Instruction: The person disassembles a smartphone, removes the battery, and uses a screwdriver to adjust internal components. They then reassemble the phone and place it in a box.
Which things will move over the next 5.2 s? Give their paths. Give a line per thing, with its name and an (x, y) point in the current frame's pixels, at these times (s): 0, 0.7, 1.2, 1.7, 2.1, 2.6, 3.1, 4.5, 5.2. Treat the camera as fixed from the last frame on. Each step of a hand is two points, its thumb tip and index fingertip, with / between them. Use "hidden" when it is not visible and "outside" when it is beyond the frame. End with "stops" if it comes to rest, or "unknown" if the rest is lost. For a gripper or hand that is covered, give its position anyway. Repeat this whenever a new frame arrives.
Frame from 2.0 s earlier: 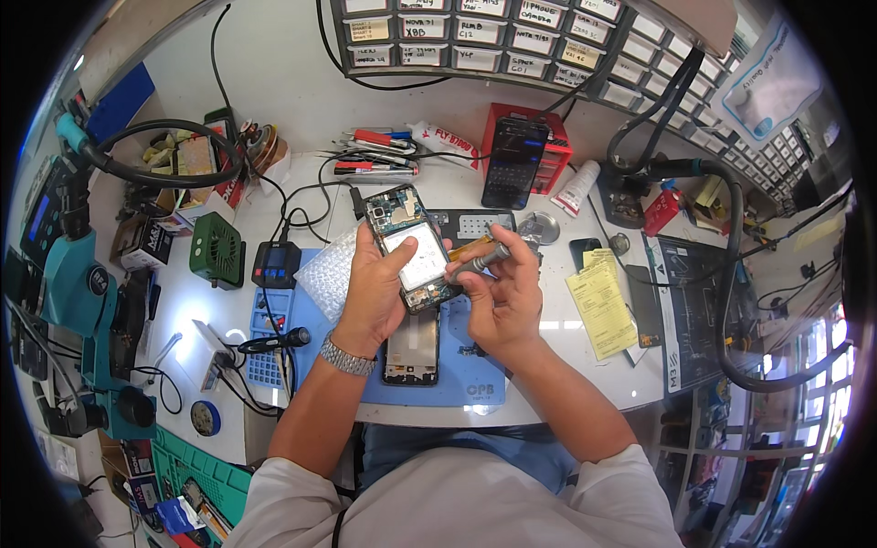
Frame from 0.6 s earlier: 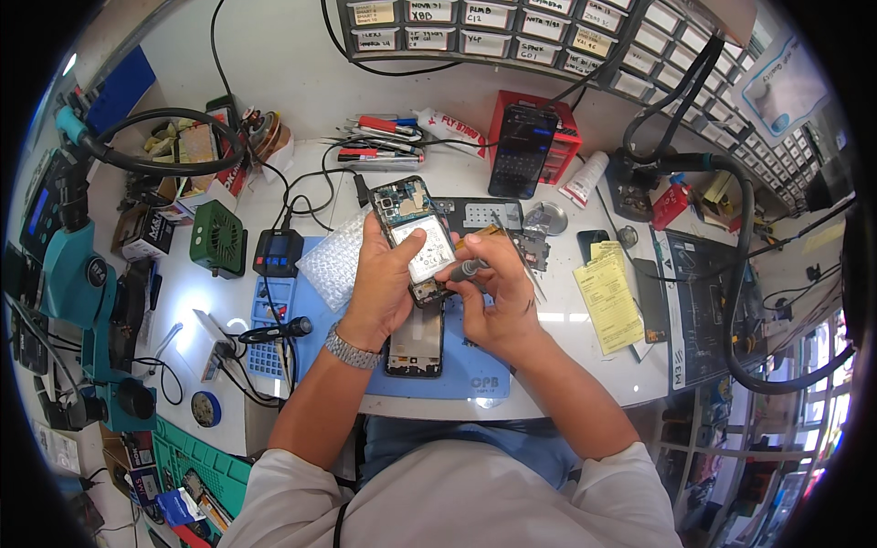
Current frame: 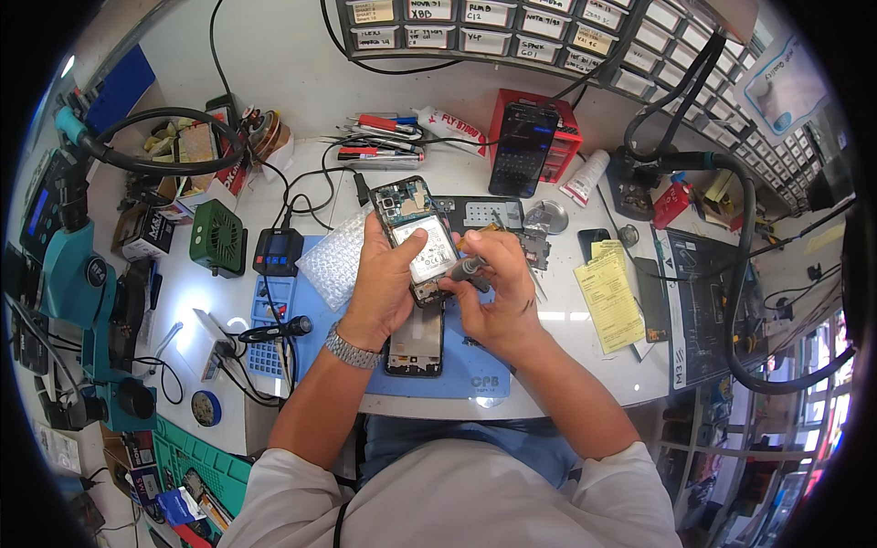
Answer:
opened smartphone with exposed battery: (417, 240) (414, 239) (397, 230) (399, 230) (398, 230) (397, 229) (399, 228) (400, 229) (407, 232)
grey precision screwdriver: (466, 269) (478, 255) (498, 231) (532, 229) hidden hidden hidden hidden hidden
metal tweezers: (530, 275) (530, 275) (530, 275) (530, 275) (520, 239) (536, 190) (531, 248) (534, 253) (553, 239)
left hand: (423, 230)/(410, 204) (422, 230)/(405, 203) (405, 221)/(387, 195) (407, 221)/(391, 194) (408, 221)/(392, 190) (405, 220)/(390, 192) (407, 219)/(389, 185) (407, 220)/(393, 192) (413, 222)/(401, 195)
right hand: (452, 286)/(469, 233) (456, 282)/(495, 211) (475, 299)/(468, 236) (513, 265)/(524, 251) (520, 263)/(531, 256) (513, 222)/(509, 218) (475, 253)/(494, 244) (469, 262)/(485, 258) (491, 245)/(502, 239)

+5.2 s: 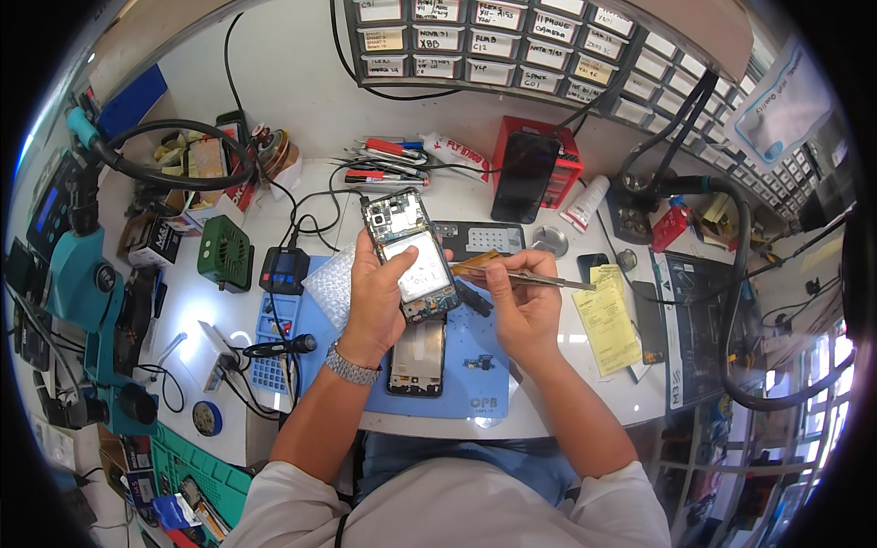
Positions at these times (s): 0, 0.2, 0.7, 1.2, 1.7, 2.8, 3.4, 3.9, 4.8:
opened smartphone with exposed battery: (411, 256) (412, 256) (433, 276) (453, 296) (453, 298) (455, 300) (459, 301) (427, 276) (408, 251)
metal tweezers: (543, 279) (556, 266) (507, 250) (501, 266) (522, 253) (534, 261) (521, 259) (512, 233) (484, 248)
left hand: (417, 247)/(406, 220) (413, 238)/(409, 222) (428, 248)/(442, 242) (456, 277)/(464, 261) (456, 284)/(468, 266) (473, 306)/(468, 266) (468, 283)/(475, 265) (423, 246)/(438, 239) (406, 261)/(395, 227)
right hand: (492, 271)/(503, 264) (515, 257)/(509, 255) (487, 260)/(495, 246) (479, 270)/(494, 253) (487, 265)/(497, 257) (489, 258)/(491, 254) (489, 261)/(505, 250) (508, 250)/(513, 241) (503, 250)/(495, 242)

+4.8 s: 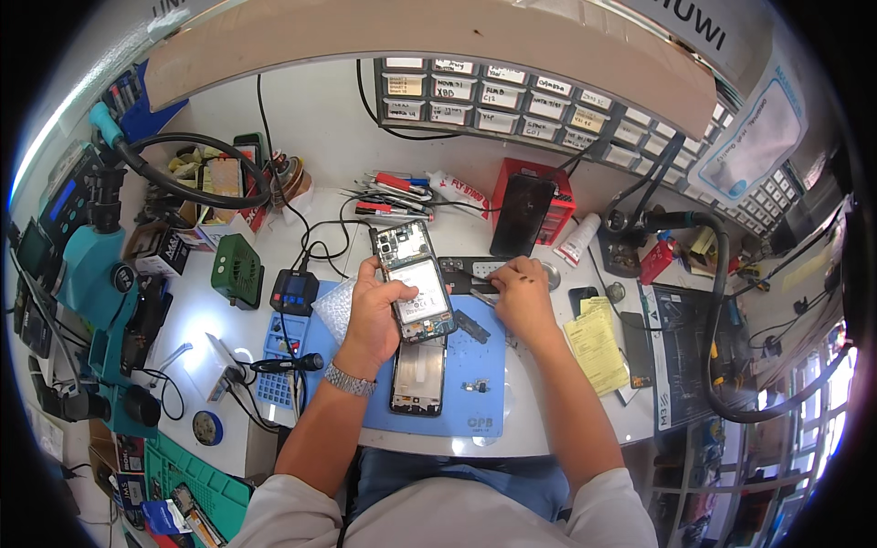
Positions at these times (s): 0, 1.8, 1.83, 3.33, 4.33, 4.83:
metal tweezers: (482, 281) (512, 316) stops
orange and black flex cable: (480, 285) (435, 308) (435, 308) (423, 310) (431, 299) (438, 295)
left hand: (412, 290)/(402, 258) (426, 277)/(419, 268) (425, 277)/(419, 268) (410, 278)/(409, 272) (421, 268)/(407, 262) (424, 277)/(406, 254)
right hand: (500, 283)/(493, 276) (447, 329)/(439, 337) (447, 329)/(440, 336) (449, 325)/(452, 331) (444, 326)/(447, 327) (445, 321)/(446, 314)

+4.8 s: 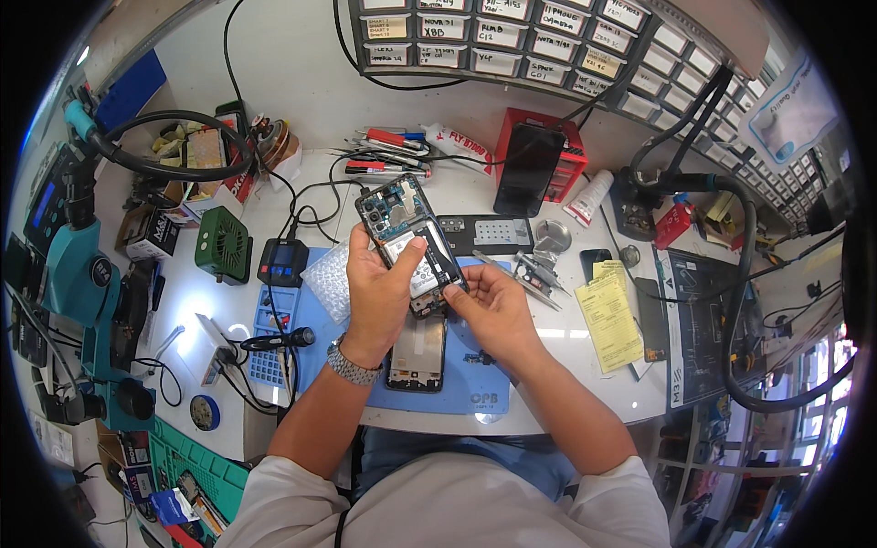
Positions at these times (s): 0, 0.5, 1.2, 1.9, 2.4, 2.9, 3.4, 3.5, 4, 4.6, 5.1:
opened smartphone with exposed battery: (411, 247) (418, 247) (418, 244) (418, 248) (419, 248) (416, 250) (417, 250) (417, 250) (413, 254) (413, 252) (423, 268)
orange and black flex cable: (436, 259) (442, 261) (438, 257) (437, 261) (438, 262) (435, 264) (436, 263) (436, 264) (432, 267) (431, 266) (443, 277)
left hand: (419, 239)/(399, 214) (427, 241)/(407, 219) (402, 235)/(410, 214) (403, 236)/(403, 216) (405, 238)/(408, 218) (402, 237)/(403, 218) (406, 241)/(407, 219) (402, 238)/(406, 220) (394, 238)/(398, 226) (398, 240)/(400, 224) (369, 233)/(440, 205)
right hand: (445, 287)/(447, 279) (445, 290)/(447, 283) (445, 291)/(446, 282) (440, 297)/(443, 288) (440, 298)/(443, 290) (438, 301)/(442, 293) (440, 300)/(443, 294) (440, 300)/(443, 293) (437, 304)/(439, 298) (437, 302)/(440, 294) (459, 320)/(436, 308)

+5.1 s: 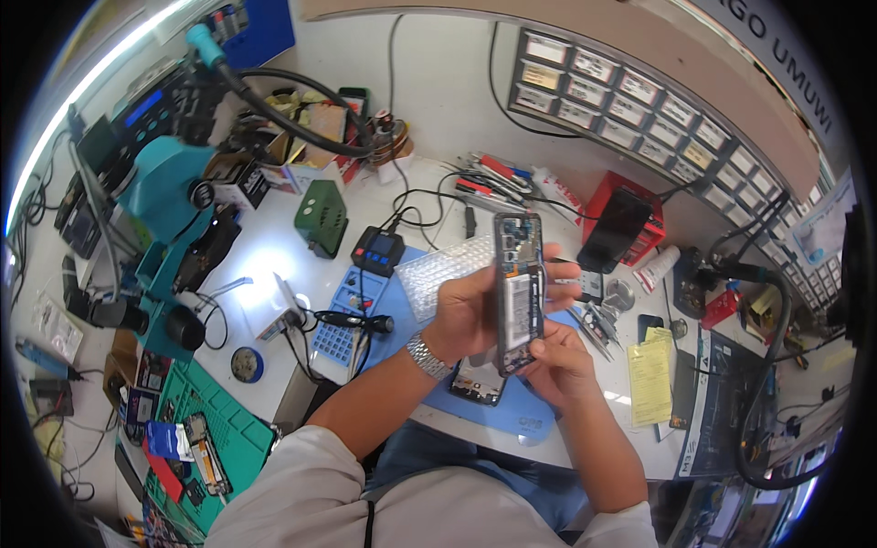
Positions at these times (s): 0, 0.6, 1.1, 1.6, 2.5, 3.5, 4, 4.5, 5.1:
opened smartphone with exposed battery: (519, 292) (457, 293) (233, 373) (212, 434) (240, 421) (286, 403) (283, 348) (292, 330) (339, 311)
orange and black flex cable: (534, 304) (394, 344) (250, 373) (230, 431) (256, 421) hidden hidden hidden hidden
grey charging cable: hidden hidden (356, 407) (362, 399) (355, 399) (374, 377) (358, 357) (359, 364) (389, 404)
left hand: (487, 248)/(546, 242) (405, 265)/(454, 233) (181, 353)/(245, 294) (170, 426)/(232, 364) (209, 413)/(258, 368) (265, 391)/(310, 363) (256, 320)/(283, 319) (290, 303)/(287, 303) (371, 300)/(325, 284)
right hand: (535, 344)/(517, 330) (500, 355)/(478, 354) (394, 455)/(390, 444) (399, 437)/(393, 413) (378, 372)/(392, 366) (368, 351)/(386, 350) (352, 375)/(356, 366) (355, 382)/(356, 377) (386, 372)/(392, 374)

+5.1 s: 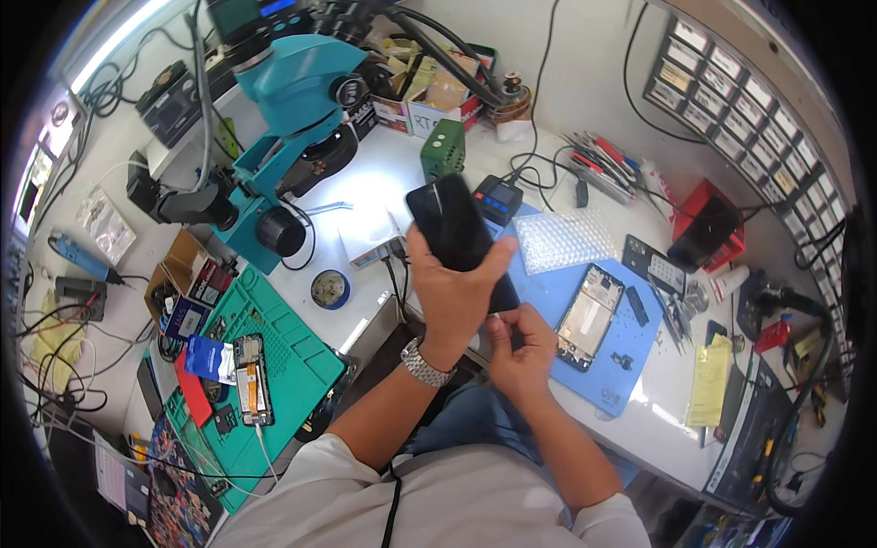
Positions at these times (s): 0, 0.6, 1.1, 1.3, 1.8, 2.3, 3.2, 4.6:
opened smartphone with exposed battery: (463, 244) (486, 244) stops
grey charging cable: (480, 353) (488, 369) (486, 368) (485, 368) (482, 365) stops
left hand: (502, 238)/(452, 215) (532, 246)/(477, 217) stops

